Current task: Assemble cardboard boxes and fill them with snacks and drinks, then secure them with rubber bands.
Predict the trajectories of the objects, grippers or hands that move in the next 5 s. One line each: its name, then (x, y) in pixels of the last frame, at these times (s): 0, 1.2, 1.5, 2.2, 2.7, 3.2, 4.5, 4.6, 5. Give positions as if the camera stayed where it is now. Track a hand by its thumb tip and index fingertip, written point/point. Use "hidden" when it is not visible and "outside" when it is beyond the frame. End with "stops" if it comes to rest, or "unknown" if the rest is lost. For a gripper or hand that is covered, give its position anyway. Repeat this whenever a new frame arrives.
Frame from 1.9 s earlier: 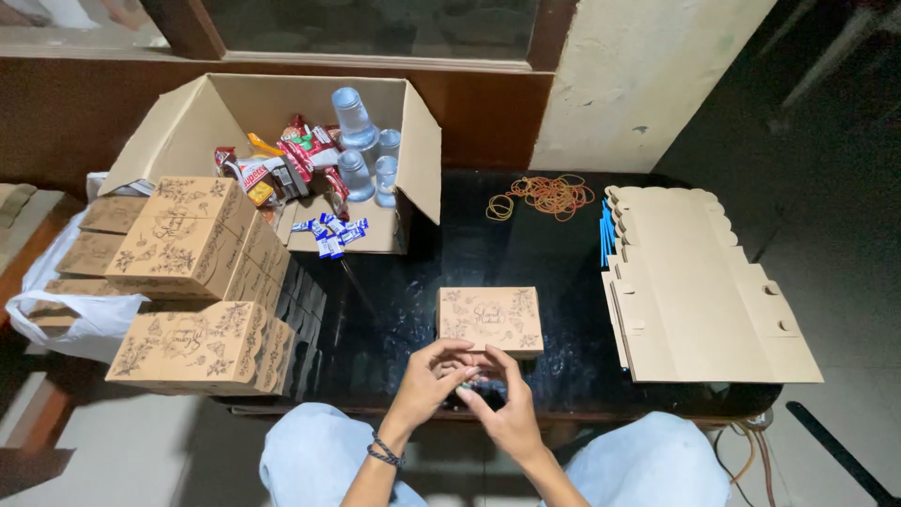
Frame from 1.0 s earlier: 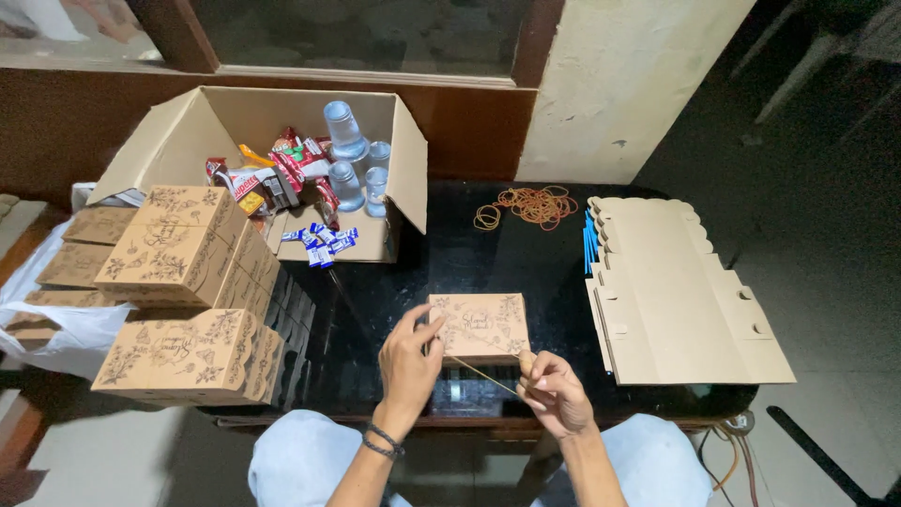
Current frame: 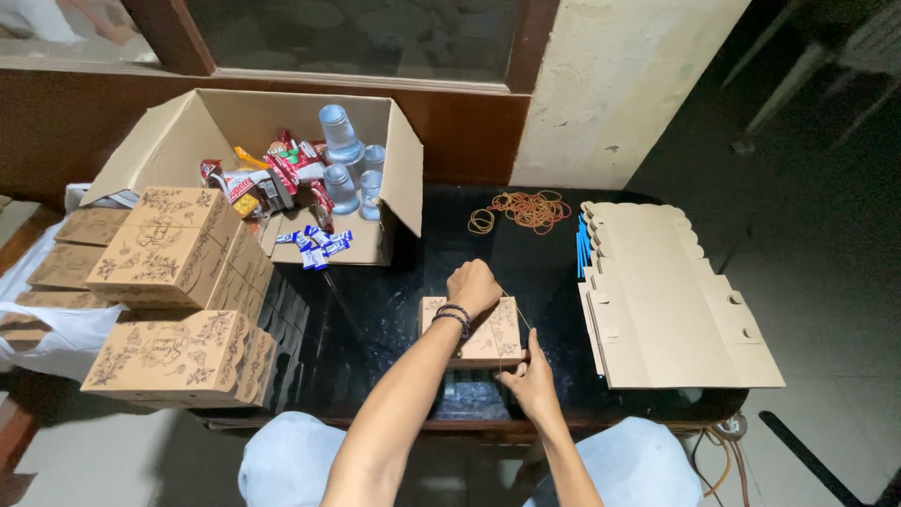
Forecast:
floral printed kraft box: (472, 331) (469, 334) (471, 335) (469, 340) (474, 344) (473, 345) (468, 358) stops
rubber band: (520, 315) hidden hidden (520, 308) (523, 312) (508, 321) (472, 326) stops
left hand: (489, 286)/(486, 287) (498, 295)/(490, 295) (504, 302)/(493, 308) (499, 301)/(504, 293) (509, 305)/(513, 312) (497, 304)/(483, 302) (455, 331)/(445, 296) (455, 331)/(454, 298) (447, 317)/(438, 297)
right hand: (499, 372)/(537, 327) (496, 375)/(511, 332) (489, 373)/(527, 322) (493, 373)/(540, 316) (495, 368)/(540, 317) (498, 373)/(499, 334) (487, 353)/(502, 319) (488, 352)/(507, 319) (485, 359)/(502, 324)

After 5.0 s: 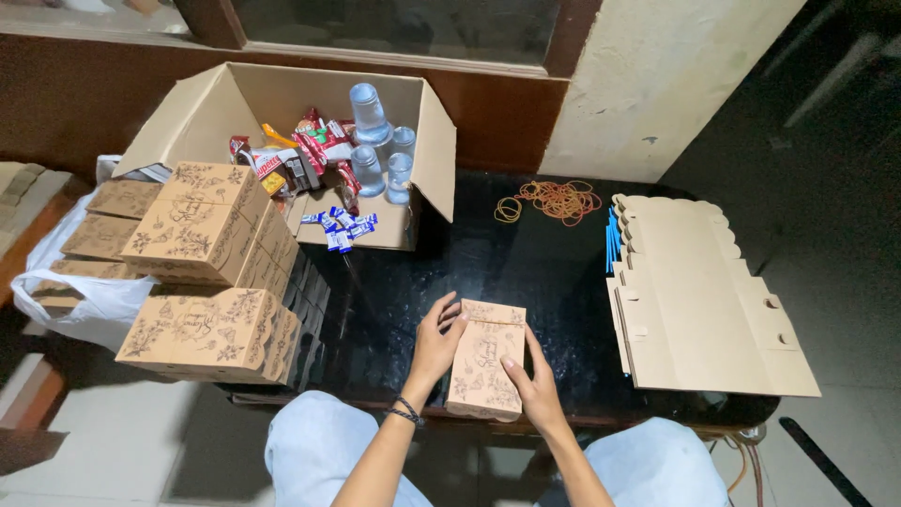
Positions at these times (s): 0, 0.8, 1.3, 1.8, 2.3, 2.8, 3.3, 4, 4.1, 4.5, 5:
left hand: (466, 314)/(456, 293) (454, 363)/(455, 324) (463, 354)/(461, 317) (471, 354)/(465, 315) (464, 348)/(449, 314) (469, 347)/(460, 314) (474, 348)/(467, 323) (460, 349)/(466, 341) (458, 346)/(461, 332) (459, 353)/(463, 340) (476, 370)/(455, 330)
right hand: (505, 360)/(522, 323) (515, 360)/(525, 322) (517, 356)/(526, 324) (524, 356)/(539, 321) (521, 362)/(529, 323) (528, 355)/(530, 320) (523, 357)/(526, 325) (538, 355)/(526, 343) (537, 354)/(531, 333) (538, 357)/(543, 326) (520, 359)/(523, 332)

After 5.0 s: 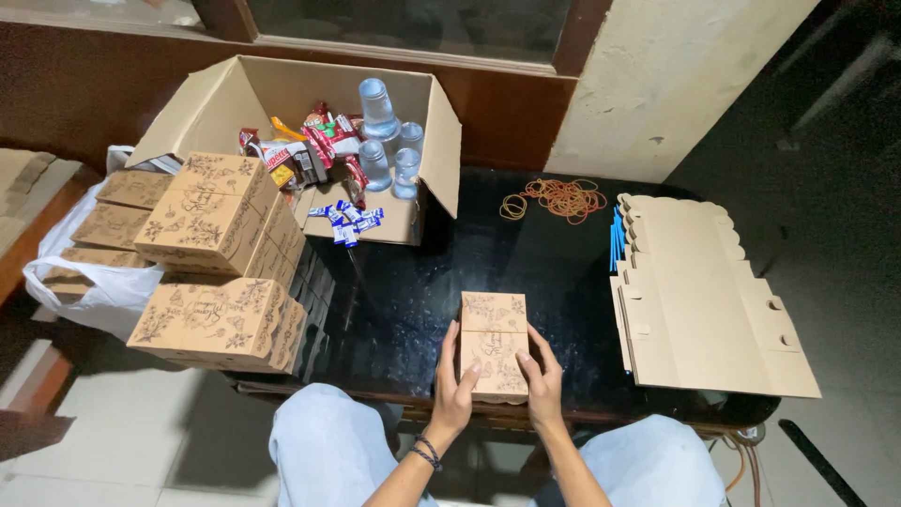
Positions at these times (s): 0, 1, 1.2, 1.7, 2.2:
left hand: (476, 363)/(456, 324) (465, 355)/(463, 331) (459, 350)/(464, 339) (446, 341)/(452, 333) (435, 367)/(427, 359)
right hand: (520, 354)/(524, 327) (532, 356)/(525, 352) (531, 356)/(527, 344) (544, 350)/(530, 334) (511, 356)/(508, 340)

